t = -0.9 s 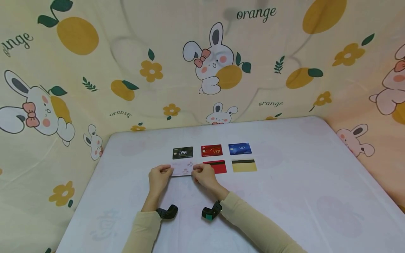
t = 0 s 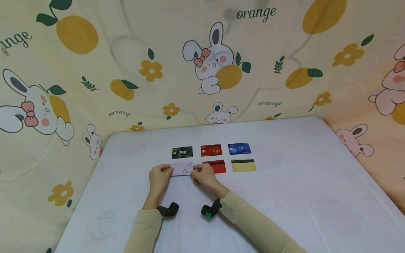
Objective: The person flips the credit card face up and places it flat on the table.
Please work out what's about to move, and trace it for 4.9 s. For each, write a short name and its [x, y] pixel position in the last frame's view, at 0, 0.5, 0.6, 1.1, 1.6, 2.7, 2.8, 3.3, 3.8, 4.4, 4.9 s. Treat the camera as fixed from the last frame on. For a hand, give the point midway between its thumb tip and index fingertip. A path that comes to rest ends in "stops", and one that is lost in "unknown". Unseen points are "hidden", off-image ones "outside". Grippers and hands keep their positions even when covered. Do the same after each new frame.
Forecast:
left hand: [175, 167] [175, 168] [175, 168] [176, 168] [175, 168] [191, 168] [194, 169] [205, 170] stops
right hand: [195, 170] [195, 170] [195, 170] [195, 170] [195, 170] [214, 171] [216, 171] [228, 168] stops

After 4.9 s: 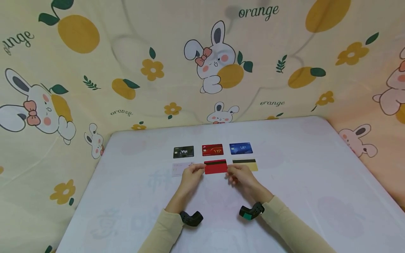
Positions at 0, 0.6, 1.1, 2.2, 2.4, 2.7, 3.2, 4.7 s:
left hand: [209, 167] [208, 165] [210, 165] [209, 164] [209, 163] [208, 162] [209, 160] [219, 164]

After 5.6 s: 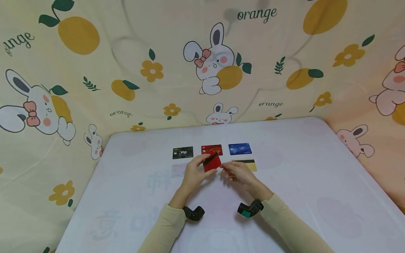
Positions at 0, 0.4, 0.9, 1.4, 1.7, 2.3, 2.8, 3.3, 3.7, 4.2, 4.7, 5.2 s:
right hand: [226, 166] [223, 168] [221, 170] [219, 171] [218, 172] [219, 172] [221, 169] [223, 168] [226, 167] stops

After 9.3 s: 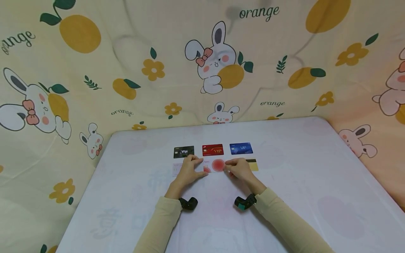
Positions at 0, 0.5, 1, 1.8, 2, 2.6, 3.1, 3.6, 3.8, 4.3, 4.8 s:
gold card with black stripe: [252, 164] [252, 164] [252, 164] [252, 164] [252, 164] [252, 164] [252, 164] [252, 164] [245, 166] stops
left hand: [209, 166] [209, 166] [214, 167] [228, 168] [232, 170] [238, 167] [238, 166] [239, 165] stops
right hand: [228, 165] [228, 165] [232, 164] [245, 164] [249, 163] [260, 163] [260, 163] stops

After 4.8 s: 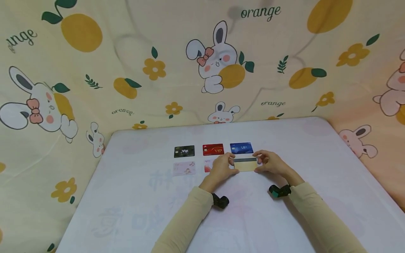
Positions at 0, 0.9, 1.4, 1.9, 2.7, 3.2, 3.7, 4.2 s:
gold card with black stripe: [246, 164] [247, 161] [248, 160] [246, 159] [244, 157] [243, 158] [242, 159] [242, 155]
left hand: [241, 164] [241, 161] [246, 160] [247, 160] [246, 159] stops
right hand: [257, 163] [258, 161] [259, 159] [256, 158] [255, 154] [255, 155] [254, 155] [252, 159]

